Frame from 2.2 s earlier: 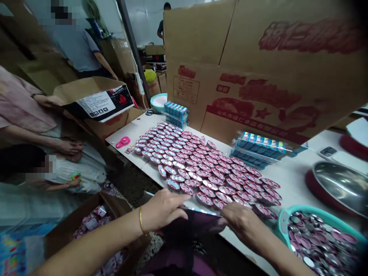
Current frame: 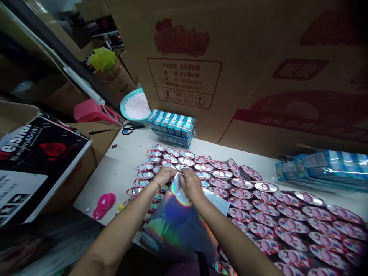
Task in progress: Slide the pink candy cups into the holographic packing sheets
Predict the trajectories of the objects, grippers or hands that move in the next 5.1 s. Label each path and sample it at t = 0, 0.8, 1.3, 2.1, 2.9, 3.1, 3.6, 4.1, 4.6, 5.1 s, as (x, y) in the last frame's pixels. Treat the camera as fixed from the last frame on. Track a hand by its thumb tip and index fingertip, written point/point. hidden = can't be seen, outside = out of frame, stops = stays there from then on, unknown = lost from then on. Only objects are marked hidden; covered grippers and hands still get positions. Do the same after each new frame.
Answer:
holographic sticker sheet: (183, 222) (193, 217) (193, 217) (193, 217) (193, 217) (193, 217) (187, 213) (187, 217) stops
small holographic sticker: hidden (184, 177) (190, 169) (203, 158) stops
left hand: (180, 171)/(174, 176) (179, 166)/(180, 169) (179, 165)/(181, 168) (196, 158)/(196, 161) (186, 160)/(184, 159) (182, 174)/(178, 169) (181, 174)/(178, 174) (177, 175)/(176, 175) stops
right hand: (179, 175)/(178, 173) (192, 174)/(191, 178) (195, 166)/(195, 171) (210, 155)/(209, 158) (210, 155)/(211, 154) (207, 158)/(210, 155) (188, 181)/(183, 173) (188, 178)/(184, 179) (187, 181)/(182, 175) (176, 193)/(173, 196)

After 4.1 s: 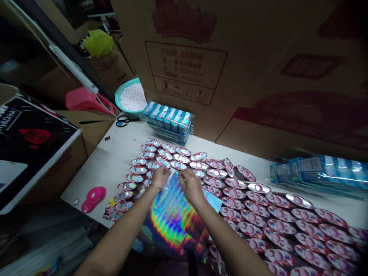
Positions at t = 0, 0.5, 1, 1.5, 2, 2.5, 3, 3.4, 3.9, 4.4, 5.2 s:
holographic sticker sheet: (178, 215) (177, 214) (177, 214) (188, 215) (188, 215) (188, 215) (188, 215) (188, 215) (188, 215) (188, 215) (180, 217)
small holographic sticker: hidden hidden (160, 191) (197, 171) (199, 165) stops
left hand: (171, 171)/(170, 172) (172, 170)/(170, 171) (171, 170)/(169, 171) (192, 173)/(190, 168) (192, 157)/(194, 160) (196, 163)/(194, 161) (196, 165)/(193, 160) (191, 162)/(191, 158) (191, 162)/(190, 159) (176, 172)/(177, 168) (173, 176)/(177, 171)
right hand: (182, 175)/(178, 176) (181, 179)/(177, 172) (168, 191)/(165, 193) (204, 170)/(203, 172) (209, 163)/(208, 164) (208, 163)/(206, 164) (209, 162)/(206, 163) (207, 164)/(206, 165) (206, 164)/(208, 164) (185, 177)/(184, 173) (188, 181)/(186, 184)

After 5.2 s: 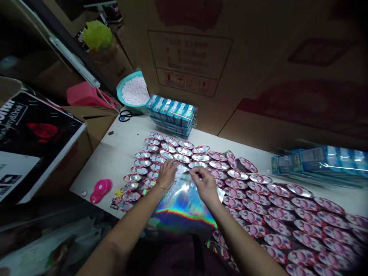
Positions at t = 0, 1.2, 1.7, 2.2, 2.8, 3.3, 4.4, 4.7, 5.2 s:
holographic sticker sheet: (184, 205) (190, 203) (190, 203) (190, 203) (180, 208) (168, 214) (166, 207) (175, 204) (175, 204)
small holographic sticker: (187, 172) (219, 164) (219, 164) (216, 164) stops
small holographic sticker: hidden hidden hidden hidden hidden hidden (171, 190) (204, 171) (219, 157)
left hand: (176, 168)/(179, 163) (214, 161)/(213, 156) (214, 162)/(214, 157) (190, 166)/(191, 159) (183, 170)/(183, 169) (172, 185)/(174, 181) (164, 173)/(160, 176) (197, 166)/(198, 167) (213, 155)/(212, 155)
right hand: (191, 172)/(190, 174) (232, 164)/(229, 167) (230, 165)/(230, 166) (218, 165)/(217, 164) (187, 178)/(184, 171) (174, 184)/(173, 181) (178, 187)/(175, 188) (215, 173)/(213, 176) (228, 158)/(226, 161)

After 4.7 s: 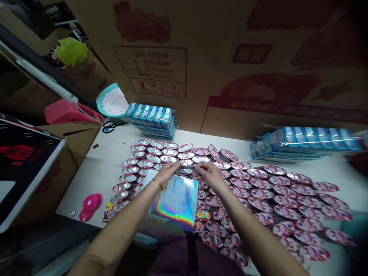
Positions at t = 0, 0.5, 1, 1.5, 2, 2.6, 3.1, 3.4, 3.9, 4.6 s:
holographic sticker sheet: (171, 207) (171, 207) (171, 207) (171, 207) (171, 207) (166, 207) (166, 207) (167, 207) (166, 207) (163, 208)
small holographic sticker: (187, 166) (202, 152) stops
left hand: (180, 163)/(182, 165) (196, 151)/(196, 151) (196, 149)/(196, 145) (176, 157)/(175, 153) (158, 172)/(159, 172) (155, 172)/(154, 174) (156, 173)/(154, 174) (158, 174)/(158, 172) (161, 174)/(160, 176) (158, 174)/(154, 179)
right hand: (196, 167)/(196, 170) (210, 152)/(209, 155) (209, 150)/(209, 152) (211, 150)/(213, 149) (218, 154)/(214, 147) (169, 182)/(161, 174) (170, 184)/(162, 175) (169, 183)/(163, 175) (164, 181)/(161, 175) (165, 183)/(159, 176)

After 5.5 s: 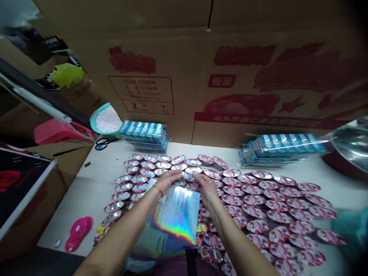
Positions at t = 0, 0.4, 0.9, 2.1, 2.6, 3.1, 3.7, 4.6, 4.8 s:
holographic sticker sheet: (170, 216) (170, 216) (170, 216) (163, 225) (160, 225) (160, 224) (171, 218) stops
small holographic sticker: (189, 176) (204, 166) (205, 158) stops
small holographic sticker: hidden hidden hidden hidden hidden (168, 196) (210, 171) (221, 162) (221, 162)
left hand: (182, 174)/(182, 173) (198, 162)/(198, 159) (198, 154)/(199, 150) (172, 185)/(170, 184) (165, 183)/(160, 186) (164, 182)/(162, 186) (204, 169)/(203, 166) (216, 157)/(218, 153) (215, 156)/(216, 150)
right hand: (195, 175)/(195, 176) (213, 167)/(212, 168) (214, 158)/(212, 160) (174, 187)/(173, 184) (169, 190)/(164, 182) (173, 190)/(171, 191) (217, 173)/(215, 174) (230, 164)/(228, 165) (227, 164)/(229, 164)

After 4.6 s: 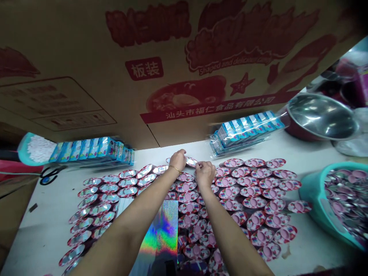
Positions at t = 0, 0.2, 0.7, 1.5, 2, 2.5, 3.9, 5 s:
holographic sticker sheet: (155, 234) (155, 234) (151, 240) (142, 248) (141, 247) (143, 249) (148, 247) (142, 255)
small holographic sticker: hidden hidden hidden hidden hidden (144, 211) (165, 189) (159, 195)
left hand: (184, 158)/(187, 153) (183, 157)/(184, 150) (152, 210)/(151, 202) (134, 207)/(132, 212) (135, 208)/(132, 212) (139, 201)/(144, 200) (158, 190)/(155, 187) (152, 194)/(156, 196)
right hand: (199, 163)/(199, 163) (197, 163)/(200, 161) (168, 200)/(166, 197) (140, 214)/(136, 205) (144, 217)/(139, 207) (152, 206)/(152, 208) (174, 185)/(176, 181) (167, 201)/(166, 203)

